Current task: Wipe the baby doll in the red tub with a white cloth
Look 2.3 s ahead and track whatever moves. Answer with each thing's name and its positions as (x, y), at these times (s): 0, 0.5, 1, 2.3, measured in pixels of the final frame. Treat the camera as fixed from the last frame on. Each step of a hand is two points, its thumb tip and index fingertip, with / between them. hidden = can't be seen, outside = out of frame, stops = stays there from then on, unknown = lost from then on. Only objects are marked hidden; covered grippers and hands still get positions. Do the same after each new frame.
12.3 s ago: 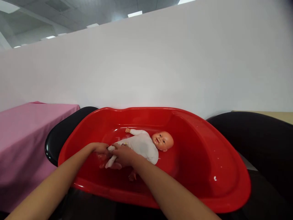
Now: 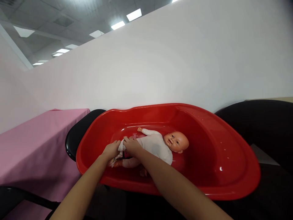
white cloth: (119, 151) (118, 154) (117, 158) hidden

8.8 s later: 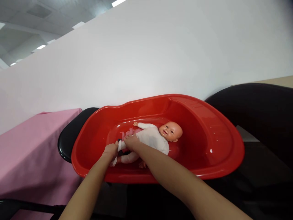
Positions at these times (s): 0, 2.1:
right hand: (126, 145)/(123, 138) (127, 139)/(128, 134)

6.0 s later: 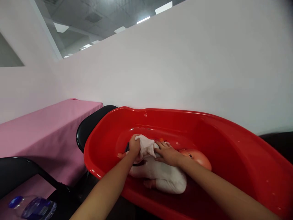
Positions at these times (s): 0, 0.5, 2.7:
white cloth: (144, 144) (136, 139) hidden

